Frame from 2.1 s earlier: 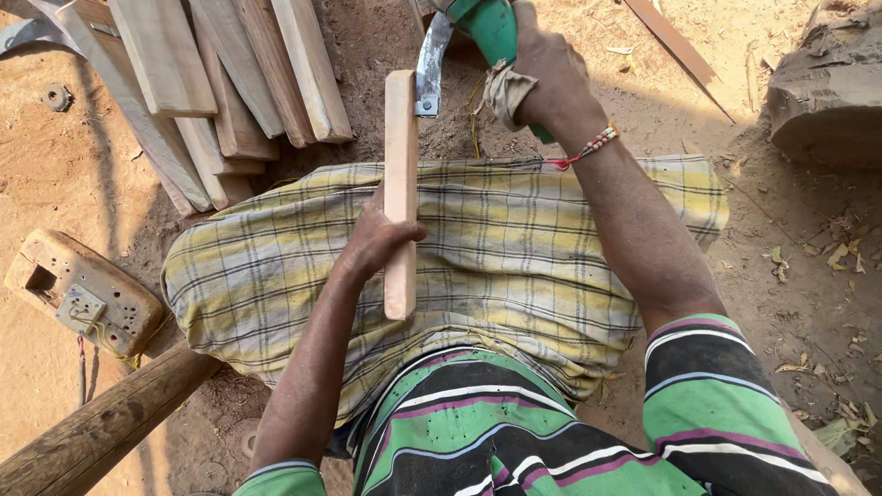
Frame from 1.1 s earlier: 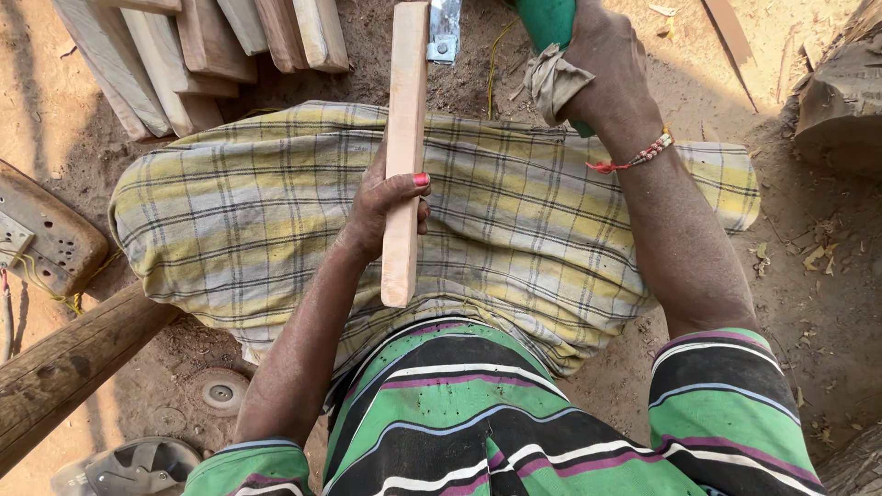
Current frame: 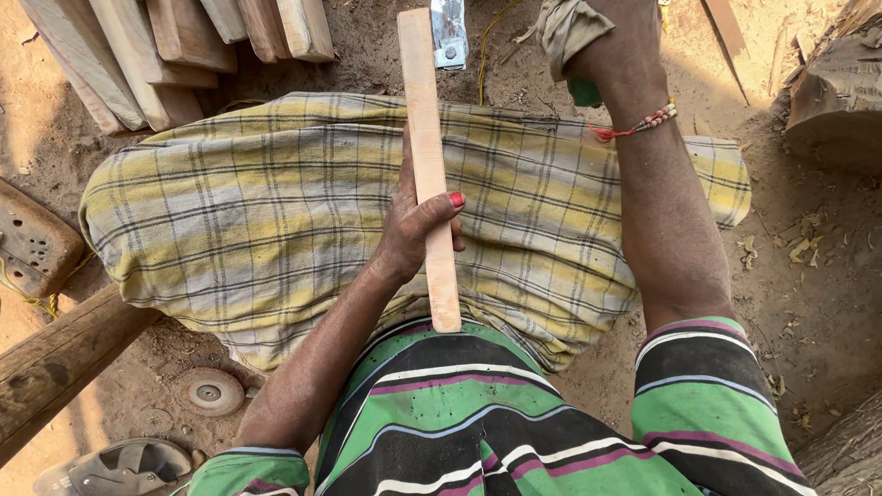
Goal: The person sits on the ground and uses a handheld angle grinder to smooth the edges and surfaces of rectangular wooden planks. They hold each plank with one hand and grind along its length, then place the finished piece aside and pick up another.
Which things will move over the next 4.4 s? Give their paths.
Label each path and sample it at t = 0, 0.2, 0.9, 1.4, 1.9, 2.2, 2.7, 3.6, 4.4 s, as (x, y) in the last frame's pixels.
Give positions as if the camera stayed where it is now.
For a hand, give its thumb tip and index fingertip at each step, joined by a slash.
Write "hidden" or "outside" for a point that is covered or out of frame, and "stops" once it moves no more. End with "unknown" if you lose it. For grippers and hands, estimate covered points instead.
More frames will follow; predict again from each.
wooden plank with curved metal blade: (429, 163) (434, 166) (435, 171) (436, 173) (415, 160) (413, 138) (395, 108) (370, 73) (411, 90)
green angle grinder: (582, 80) (561, 4) (588, 85) outside (594, 80) (596, 85) outside outside (612, 70)
left hand: (457, 202)/(411, 127) (460, 205)/(411, 122) (463, 203)/(415, 132) (463, 205)/(420, 135) (437, 195)/(421, 135) (432, 166)/(422, 113) (406, 140)/(405, 97) (369, 122)/(378, 65) (432, 147)/(386, 45)
right hand: (552, 41)/(572, 15) (552, 29)/(576, 5) (566, 36)/(590, 9) (580, 14)/outside (561, 27)/(581, 15) (561, 24)/(584, 19) (556, 27)/outside (540, 5)/outside (587, 42)/(603, 20)

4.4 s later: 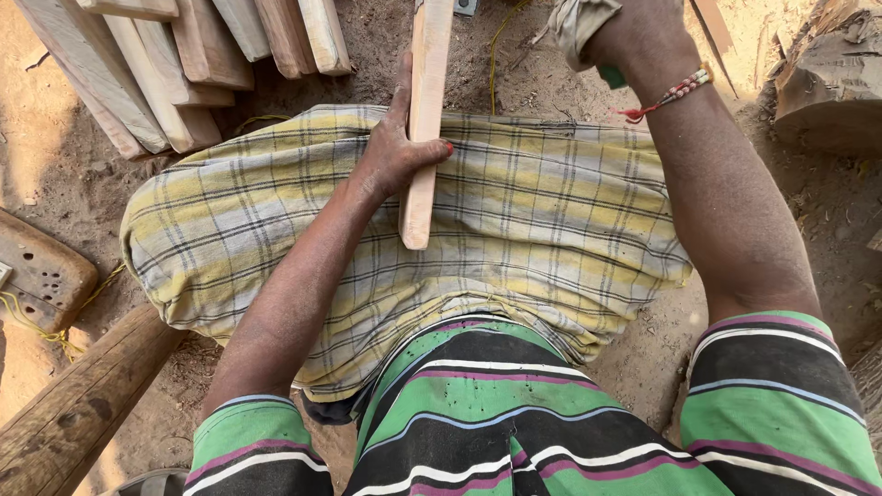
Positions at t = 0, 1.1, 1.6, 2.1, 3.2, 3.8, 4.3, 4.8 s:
wooden plank with curved metal blade: (426, 99) (435, 101) (436, 94) (442, 139) (447, 135) (448, 137) (456, 145) (459, 144)
green angle grinder: (611, 72) hidden hidden hidden (646, 59) (636, 77) (628, 73) (619, 70)
left hand: (450, 153)/(399, 56) (454, 148)/(410, 48) (456, 145)/(408, 41) (465, 194)/(405, 106) (470, 199)/(414, 110) (472, 197)/(417, 107) (487, 177)/(421, 109) (494, 177)/(428, 106)

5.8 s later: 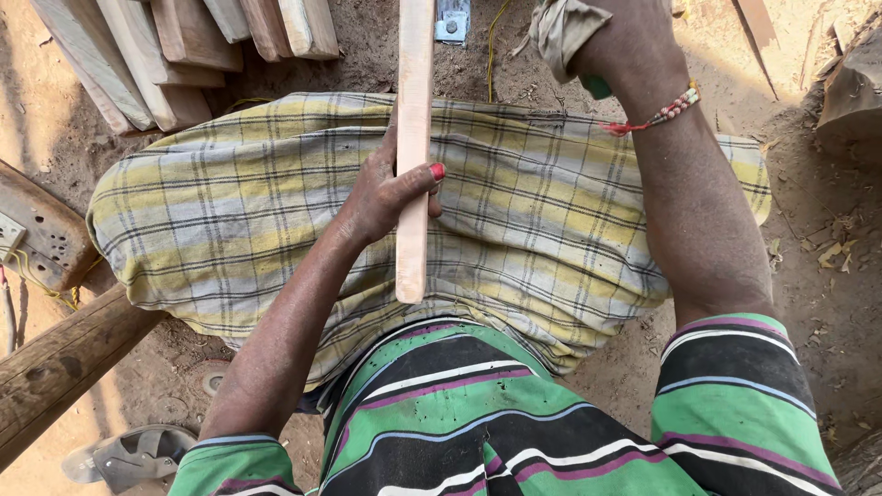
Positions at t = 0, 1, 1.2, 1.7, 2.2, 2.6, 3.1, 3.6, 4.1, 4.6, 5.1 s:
wooden plank with curved metal blade: (413, 132) (388, 130) (384, 124) (384, 124) (393, 138) (398, 153) (401, 158) (402, 163) (407, 170) stops
green angle grinder: (595, 83) (601, 88) (562, 7) outside outside outside outside outside outside outside outside
left hand: (435, 173)/(404, 108) (399, 150)/(402, 133) (398, 148)/(398, 132) (396, 149)/(399, 137) (400, 155)/(402, 148) (405, 166)/(411, 163) (406, 169)/(421, 172) (405, 174)/(428, 179) (407, 179)/(437, 188) (414, 181)/(440, 187) (418, 182)/(432, 173)
right hand: (559, 48)/(576, 22) (569, 62)/(590, 27) (567, 54)/(593, 17) (559, 45)/outside (547, 40)/(581, 12) (546, 13)/outside (546, 9)/outside (553, 6)/outside outside outside (570, 5)/outside

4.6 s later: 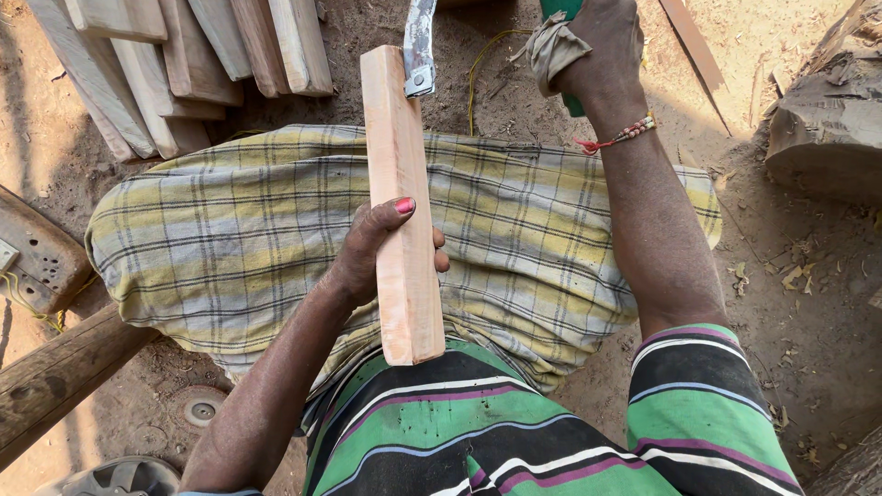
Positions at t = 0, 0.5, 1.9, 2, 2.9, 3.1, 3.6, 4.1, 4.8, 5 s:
wooden plank with curved metal blade: (400, 196) (401, 192) (370, 119) (369, 122) (387, 163) (388, 168) (400, 184) (405, 190) (409, 192) (415, 191)
green angle grinder: (560, 10) (550, 20) (514, 7) (510, 12) outside outside (510, 9) outside outside outside
left hand: (403, 205)/(427, 212) (406, 207)/(419, 199) (382, 157)/(383, 117) (379, 155)/(386, 122) (393, 184)/(405, 175) (392, 186)/(405, 181) (401, 199)/(419, 192) (405, 202)/(435, 201) (411, 205)/(441, 206) (414, 206)/(443, 202)
right hand: (548, 34)/(583, 20) (542, 53)/(570, 19) (530, 77)/(544, 22) (528, 74)/(541, 20) (521, 57)/(540, 7) (521, 67)/(541, 14) (523, 46)/(544, 3) (537, 30)/outside (542, 35)/outside (551, 27)/outside

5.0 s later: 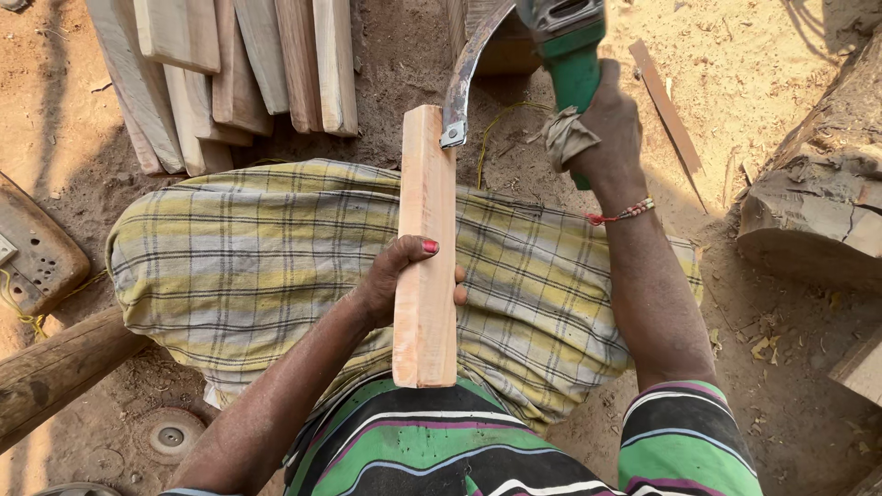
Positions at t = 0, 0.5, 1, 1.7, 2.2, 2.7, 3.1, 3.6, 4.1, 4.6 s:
wooden plank with curved metal blade: (427, 234) (389, 188) (332, 90) (349, 72) (343, 90) stops
green angle grinder: (572, 62) (667, 38) (659, 18) (635, 31) (571, 58) (565, 44) (525, 27) (536, 19) (541, 66) (537, 32)
left hand: (427, 248)/(449, 246) (312, 151)/(414, 146) (156, 96)/(168, 102) (334, 74)/(205, 68) (538, 119)/(531, 124) (580, 59)/(576, 82) (562, 21)/(566, 47) (554, 28)/(572, 49) (570, 69)/(576, 76) (566, 24)/(576, 47)
right hand: (558, 107)/(591, 73) (680, 53)/(647, 57) (677, 31)/(639, 43) (619, 72)/(630, 62) (547, 113)/(592, 69) (552, 133)/(605, 38) (545, 121)/(558, 10) (538, 118)/(558, 8) (539, 144)/(568, 50) (538, 100)/(567, 6)

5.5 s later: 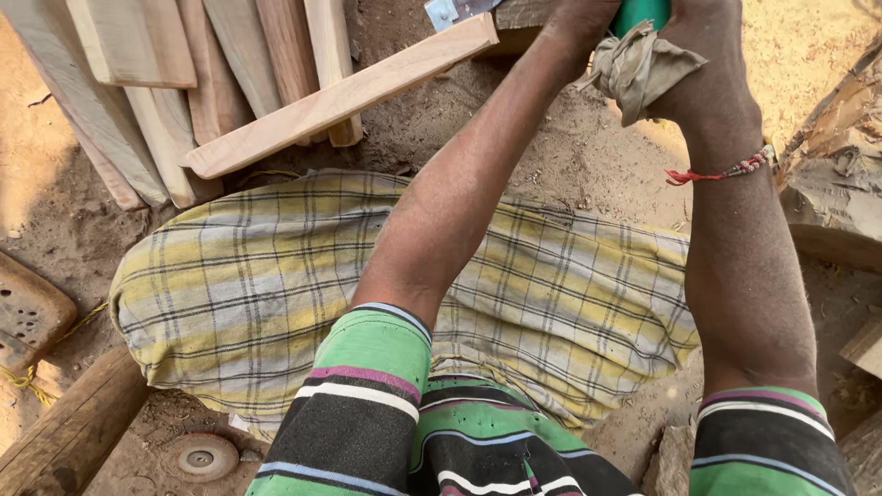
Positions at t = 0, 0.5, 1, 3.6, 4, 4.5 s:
green angle grinder: (639, 14) outside (635, 2) (592, 30) (564, 28) (628, 74)
left hand: outside outside outside outside (593, 42)/(578, 21) (680, 123)/(658, 84)
right hand: (600, 70)/outside (607, 60)/(632, 22) (593, 30)/outside (574, 81)/(589, 25) (555, 153)/(616, 25) (848, 389)/(855, 352)

